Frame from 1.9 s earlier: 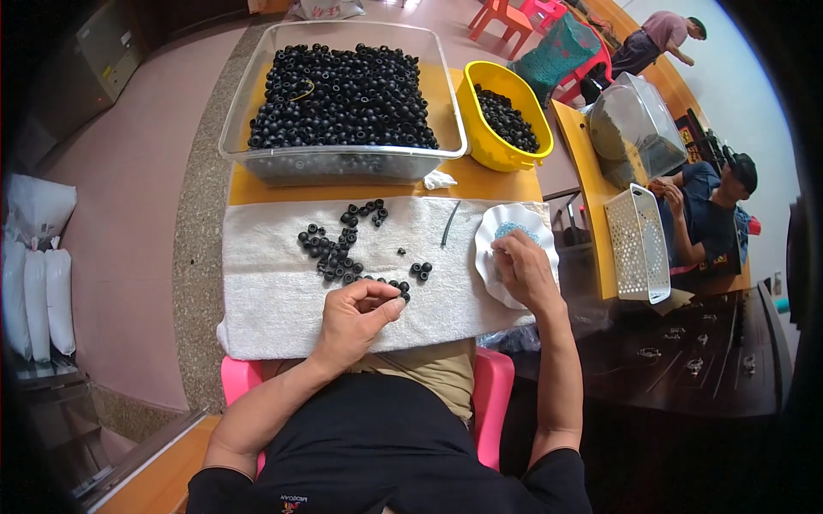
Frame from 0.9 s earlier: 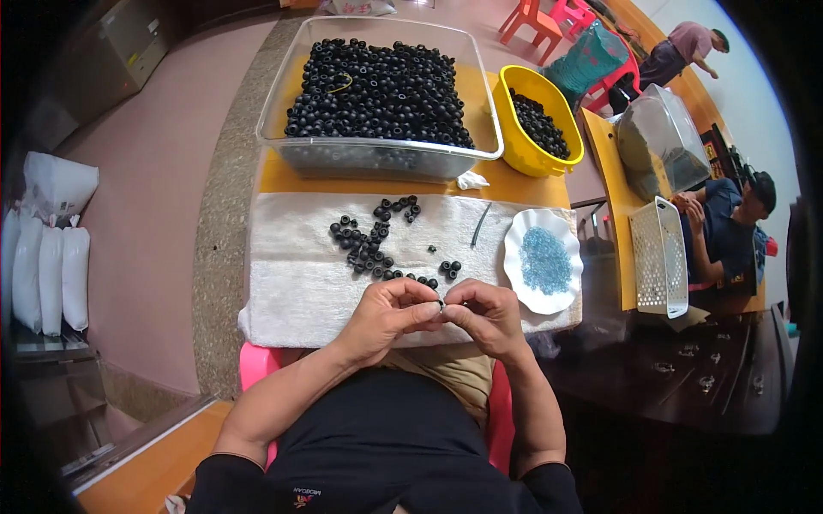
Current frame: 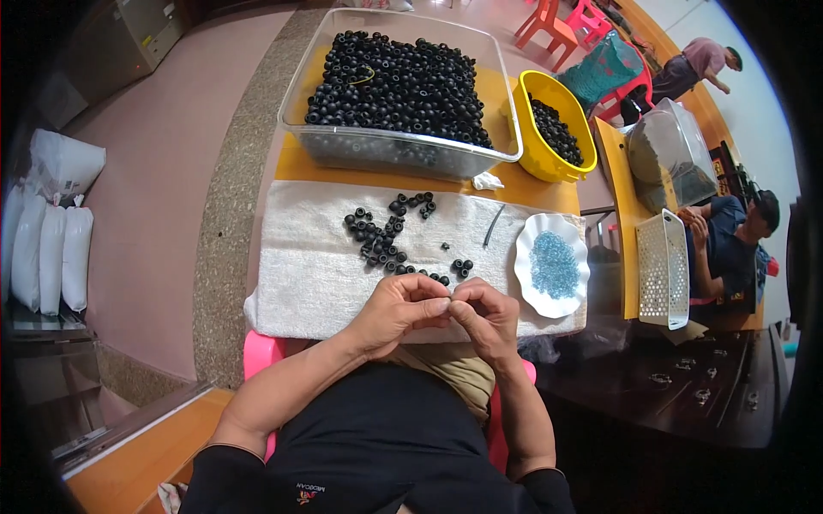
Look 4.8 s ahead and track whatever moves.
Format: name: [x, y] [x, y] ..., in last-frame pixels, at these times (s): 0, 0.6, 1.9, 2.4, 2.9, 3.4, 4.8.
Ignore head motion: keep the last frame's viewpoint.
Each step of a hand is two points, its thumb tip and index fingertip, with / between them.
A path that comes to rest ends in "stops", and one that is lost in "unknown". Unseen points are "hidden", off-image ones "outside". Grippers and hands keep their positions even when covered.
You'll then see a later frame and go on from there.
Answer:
small dark bead insert: [445, 245] [445, 245] [443, 247] [453, 260] [448, 277] [447, 275] hidden
left hand: [443, 303]/[448, 297] [444, 308]/[450, 303] [426, 278]/[427, 272] [427, 277]/[427, 272] [436, 288]/[444, 277] [437, 289]/[448, 277] [438, 292]/[449, 283]
right hand: [450, 304]/[454, 304] [448, 314]/[457, 309] [452, 250]/[450, 246] [455, 265]/[455, 261] [453, 281]/[454, 274] stops

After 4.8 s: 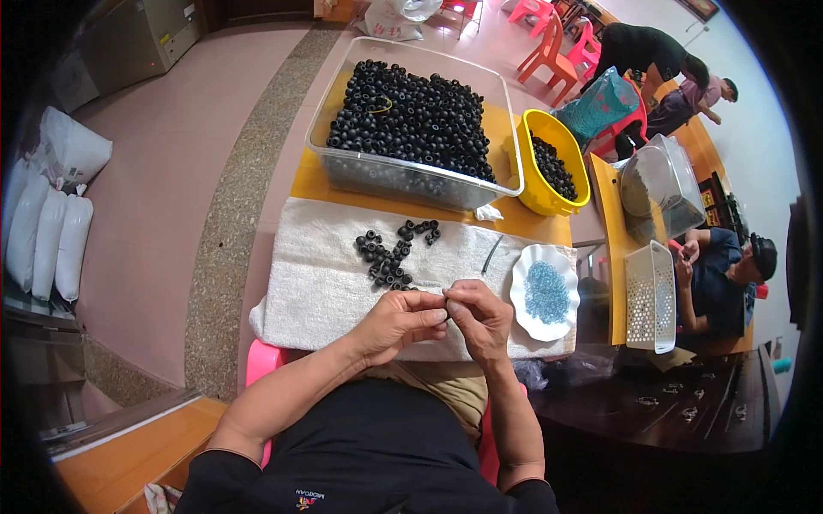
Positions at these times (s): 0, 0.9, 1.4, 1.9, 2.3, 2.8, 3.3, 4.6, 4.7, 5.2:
black bead: [446, 303] [446, 306] [448, 311] [447, 312] [448, 315] [449, 314] [447, 308] [446, 311] [444, 310] [471, 304]
right hand: [449, 305]/[450, 295] [452, 312]/[453, 302] [453, 320]/[453, 311] [451, 323]/[451, 313] [454, 324]/[450, 314] [454, 325]/[453, 313] [449, 319]/[452, 308] [443, 320]/[450, 307] [442, 320]/[449, 308] [469, 309]/[477, 296]

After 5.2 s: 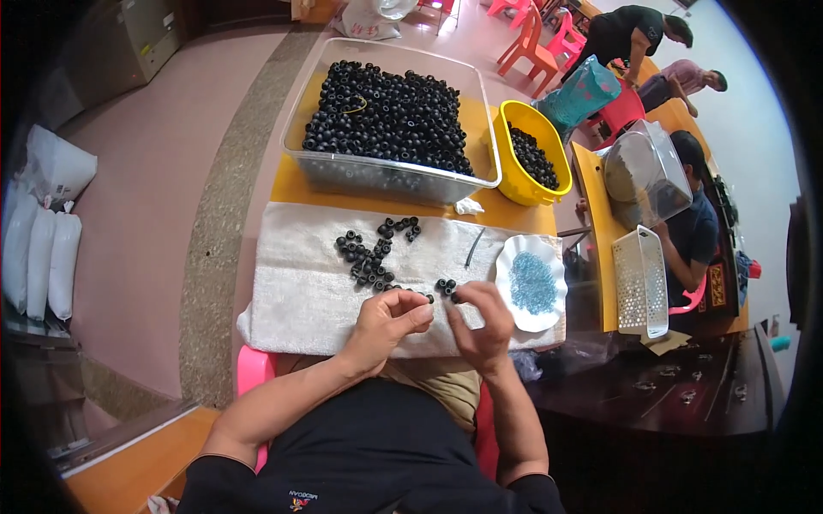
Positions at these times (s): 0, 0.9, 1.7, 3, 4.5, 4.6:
black bead: [451, 284] [451, 284] [456, 280] [431, 314] [438, 326] [438, 326]
right hand: [454, 304]/[461, 290] [522, 229]/[524, 220] [459, 292]/[457, 276] [427, 322]/[434, 309] [512, 287]/[513, 283] [512, 286]/[513, 282]

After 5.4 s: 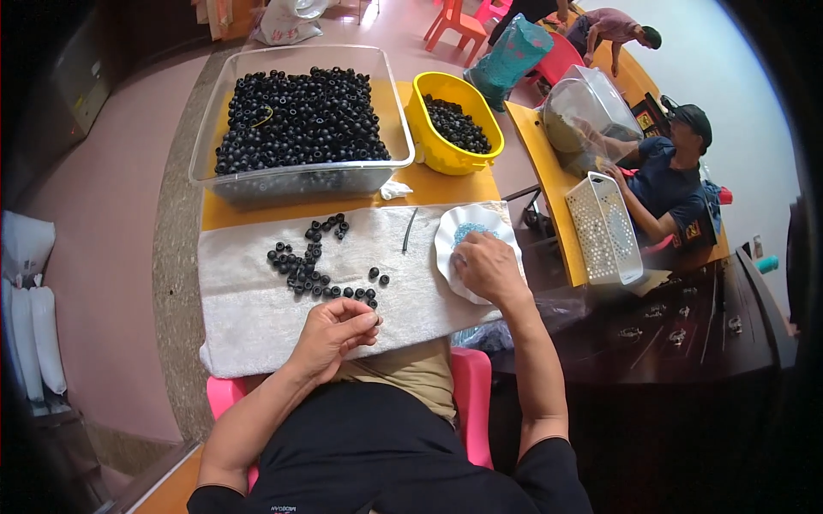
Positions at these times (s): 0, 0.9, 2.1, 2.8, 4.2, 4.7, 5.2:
right hand: [464, 260]/[463, 256] [501, 262]/[502, 251] [497, 259]/[494, 248] [500, 254]/[499, 251] [393, 322]/[394, 323] [392, 325]/[395, 325] [385, 326]/[388, 317]

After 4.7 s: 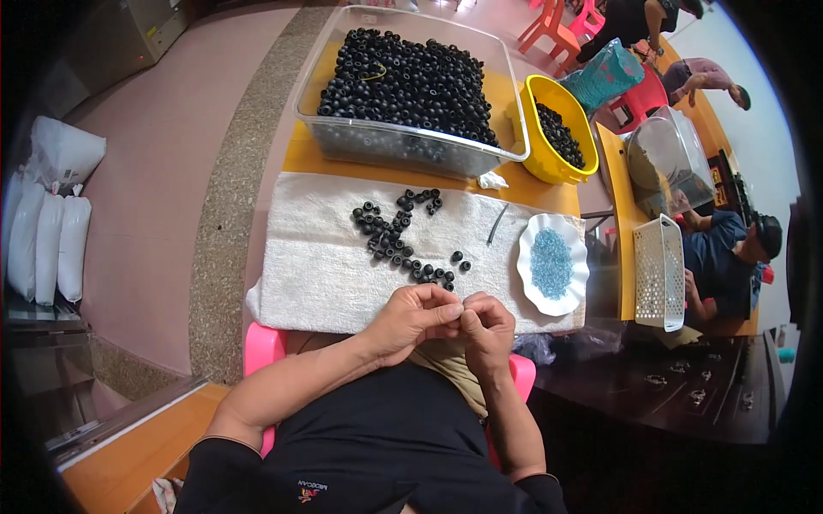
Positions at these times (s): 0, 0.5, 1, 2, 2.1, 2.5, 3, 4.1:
left hand: [455, 307]/[458, 306] [452, 301]/[455, 300] [447, 290]/[449, 286] [450, 294]/[450, 292] [449, 293]/[449, 291] [449, 294]/[449, 292] [449, 294]/[449, 292] [440, 281]/[440, 278]
right hand: [461, 312]/[463, 313] [456, 312]/[464, 304] [451, 243]/[445, 231] [417, 230]/[418, 224] [414, 230]/[414, 222] [418, 229]/[415, 218] [416, 231]/[414, 223] [453, 282]/[446, 272]

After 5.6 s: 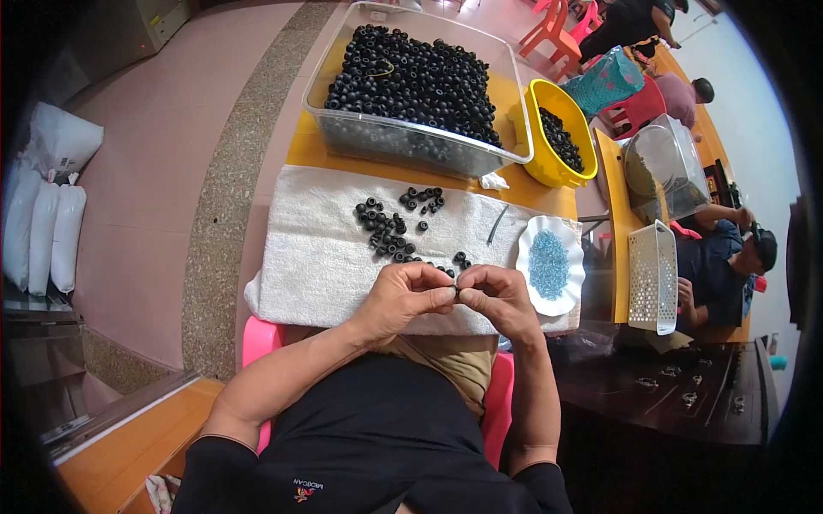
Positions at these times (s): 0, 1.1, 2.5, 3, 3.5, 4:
black bead: [458, 293] [456, 291] [457, 294] [450, 277] [455, 282] [472, 277]
right hand: [462, 295]/[461, 292] [467, 284]/[455, 288] [467, 289]/[460, 285] [452, 290]/[454, 269] [445, 289]/[466, 273] [465, 284]/[496, 266]

